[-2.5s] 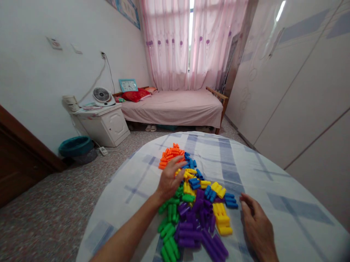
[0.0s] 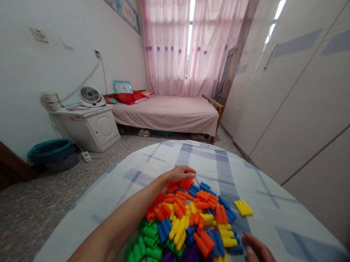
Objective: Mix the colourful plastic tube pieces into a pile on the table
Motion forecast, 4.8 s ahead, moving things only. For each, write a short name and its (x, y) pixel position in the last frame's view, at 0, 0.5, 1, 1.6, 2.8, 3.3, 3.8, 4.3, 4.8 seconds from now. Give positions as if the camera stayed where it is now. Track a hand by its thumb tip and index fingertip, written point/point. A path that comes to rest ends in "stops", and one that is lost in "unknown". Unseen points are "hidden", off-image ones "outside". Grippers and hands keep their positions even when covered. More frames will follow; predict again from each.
pile of colourful plastic tube pieces: (189, 226) (189, 229) (187, 238) (186, 235) (189, 250) (185, 253) (190, 246) (196, 243) (190, 230)
left hand: (195, 175)/(196, 173) (219, 242)/(222, 231) (135, 221)/(141, 204) (138, 224)/(140, 209) (219, 233)/(225, 219) outside outside (221, 237)/(215, 205) (155, 191)/(157, 185)

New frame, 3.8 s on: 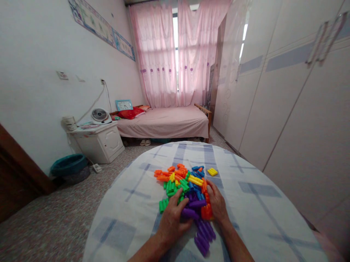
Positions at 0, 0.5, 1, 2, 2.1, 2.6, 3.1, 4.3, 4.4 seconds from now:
pile of colourful plastic tube pieces: (187, 200) (191, 197) (187, 193) (188, 197) (189, 197) (187, 193) (192, 198) (190, 193) (189, 192)
left hand: (188, 219)/(190, 201) (201, 183)/(197, 168) (162, 172)/(163, 170) (196, 186)/(200, 173) (182, 171)/(185, 164) (186, 164)/(187, 164) (200, 187)/(203, 182) (161, 180)/(166, 179) (161, 179)/(167, 179)
right hand: (208, 185)/(205, 180) (211, 185)/(206, 179) (210, 185)/(206, 181) (210, 185)/(205, 182) (210, 185)/(205, 182) (210, 186)/(206, 182) (210, 186)/(207, 180) (196, 162)/(195, 161) (191, 161)/(191, 161)

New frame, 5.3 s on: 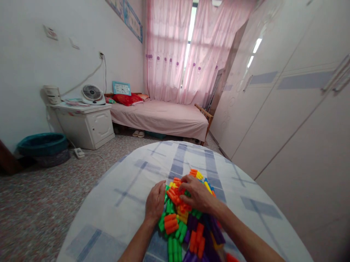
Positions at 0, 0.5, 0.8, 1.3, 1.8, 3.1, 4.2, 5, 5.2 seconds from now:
pile of colourful plastic tube pieces: (190, 217) (195, 211) (196, 217) (195, 218) (191, 225) (190, 216) (188, 202) (193, 211) (194, 215)
left hand: (162, 185)/(166, 182) (168, 188)/(169, 187) (184, 212)/(174, 191) (191, 244)/(195, 216) (193, 189)/(189, 173) outside/(194, 235) (163, 210)/(160, 183) (197, 194)/(195, 180) (198, 185)/(195, 172)

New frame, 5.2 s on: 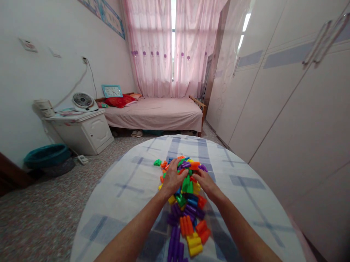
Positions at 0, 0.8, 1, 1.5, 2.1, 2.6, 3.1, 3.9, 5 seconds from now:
pile of colourful plastic tube pieces: (185, 195) (185, 188) (184, 183) (184, 185) (183, 187) (184, 189) (184, 189) (182, 193) (183, 187)
left hand: (186, 170)/(184, 159) (177, 230)/(180, 204) (182, 212)/(184, 196) (183, 174)/(180, 162) (169, 168)/(169, 162) (185, 166)/(188, 163) (171, 154)/(172, 153) (171, 217)/(176, 184) (181, 169)/(177, 161)
right hand: (192, 173)/(188, 169) (188, 236)/(184, 208) (187, 215)/(180, 198) (187, 166)/(184, 164) (194, 171)/(196, 163) (189, 173)/(186, 166) (192, 153)/(190, 152) (196, 222)/(191, 190) (187, 172)/(188, 164)

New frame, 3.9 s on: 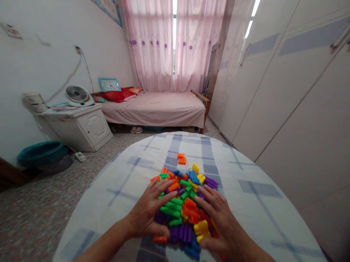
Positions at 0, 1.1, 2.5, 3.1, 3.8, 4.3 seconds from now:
pile of colourful plastic tube pieces: (184, 206) (185, 196) (176, 181) (183, 187) (182, 194) (183, 198)
left hand: (169, 237)/(176, 195) (182, 175)/(178, 165) (157, 183)/(157, 174) (154, 181)/(160, 174) (151, 179)/(160, 176) (151, 178)/(159, 176)
right hand: (201, 244)/(194, 201) (190, 178)/(191, 168) unknown

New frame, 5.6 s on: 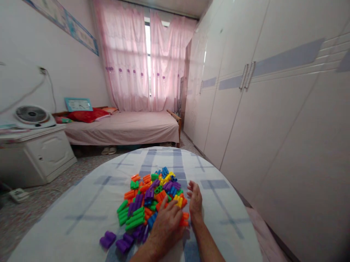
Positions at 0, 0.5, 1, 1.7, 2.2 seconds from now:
left hand: (185, 222)/(185, 218) (156, 202)/(158, 189) (141, 228)/(127, 206) (117, 200)/(118, 194) (124, 199)/(129, 193)
right hand: (197, 187)/(191, 183) (195, 186)/(190, 183) (193, 186)/(188, 184) (190, 186)/(186, 184) (188, 187)/(185, 184)

